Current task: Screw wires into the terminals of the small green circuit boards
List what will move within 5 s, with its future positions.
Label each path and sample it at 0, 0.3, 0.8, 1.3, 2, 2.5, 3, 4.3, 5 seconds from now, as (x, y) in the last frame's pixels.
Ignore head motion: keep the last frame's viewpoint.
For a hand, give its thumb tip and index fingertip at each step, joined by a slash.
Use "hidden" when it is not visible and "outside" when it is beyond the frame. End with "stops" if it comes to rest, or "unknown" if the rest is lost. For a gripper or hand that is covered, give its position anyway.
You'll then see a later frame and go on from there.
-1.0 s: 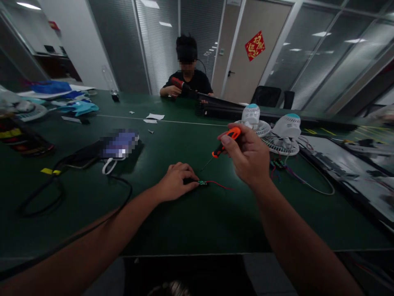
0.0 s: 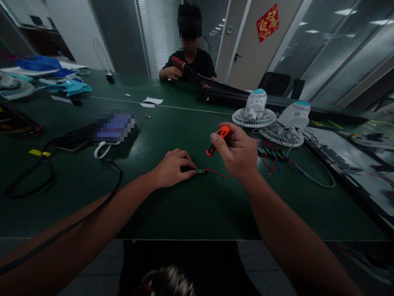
orange and black screwdriver: (215, 144) (215, 144) (213, 143) (207, 142) (206, 144) (204, 145) stops
right hand: (212, 136)/(215, 128) (212, 135)/(215, 128) (205, 138)/(214, 125) (198, 121)/(213, 137) (192, 127)/(207, 135) (198, 130)/(203, 134) (200, 131)/(202, 134) (201, 137)/(198, 135) (202, 138)/(197, 137)

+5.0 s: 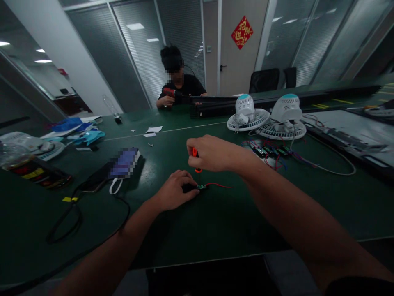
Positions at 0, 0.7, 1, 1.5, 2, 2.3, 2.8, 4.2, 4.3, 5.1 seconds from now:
left hand: (197, 191)/(197, 188) (200, 166)/(202, 164) (203, 170)/(207, 168) (204, 170)/(208, 168) (203, 170)/(206, 170) stops
right hand: (192, 158)/(190, 157) (191, 159)/(191, 157) (192, 158)/(191, 155) (191, 160)/(191, 156) (184, 158)/(188, 152) (179, 149)/(191, 143) (178, 144)/(195, 145) (182, 148)/(195, 144) (182, 148)/(195, 144) (187, 148)/(194, 148)

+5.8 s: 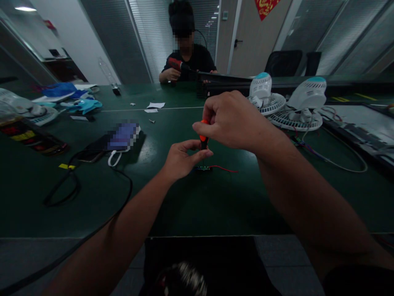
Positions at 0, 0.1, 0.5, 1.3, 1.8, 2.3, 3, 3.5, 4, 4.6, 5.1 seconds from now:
right hand: (198, 123)/(203, 125) (198, 123)/(203, 125) (197, 125)/(202, 127) (199, 125)/(201, 127) (200, 127)/(200, 128) (201, 127)/(200, 128) (201, 127)/(199, 128) (196, 130)/(199, 128) (190, 122)/(202, 121) (195, 121)/(202, 123) (198, 122)/(203, 124)

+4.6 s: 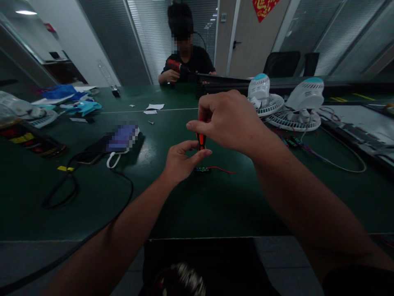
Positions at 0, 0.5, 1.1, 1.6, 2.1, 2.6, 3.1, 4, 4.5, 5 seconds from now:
right hand: (193, 123)/(200, 124) (196, 123)/(201, 125) (195, 124)/(199, 127) (196, 126)/(197, 128) (200, 127)/(197, 128) (188, 124)/(196, 123) (190, 126)/(201, 126) (196, 125)/(201, 123) stops

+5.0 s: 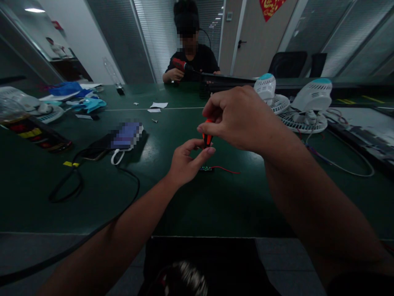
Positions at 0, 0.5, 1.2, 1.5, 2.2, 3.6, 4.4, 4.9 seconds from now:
right hand: (203, 125)/(204, 121) (203, 127)/(201, 122) (204, 127)/(199, 124) (195, 124)/(200, 124) (200, 123)/(205, 119) (205, 125)/(203, 121) (197, 124)/(200, 123) (194, 120)/(205, 115)

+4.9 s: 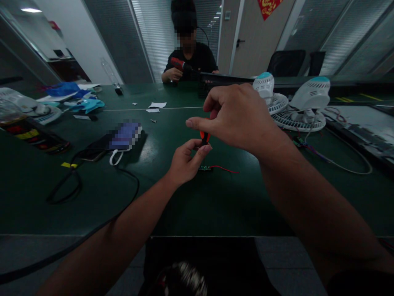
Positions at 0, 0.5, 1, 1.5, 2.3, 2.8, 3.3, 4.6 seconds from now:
right hand: (191, 120)/(203, 115) (198, 122)/(202, 122) (200, 122)/(201, 124) (201, 124)/(198, 123) (192, 121)/(197, 116) (197, 121)/(199, 120) (200, 122)/(197, 121) (195, 119)/(197, 116)

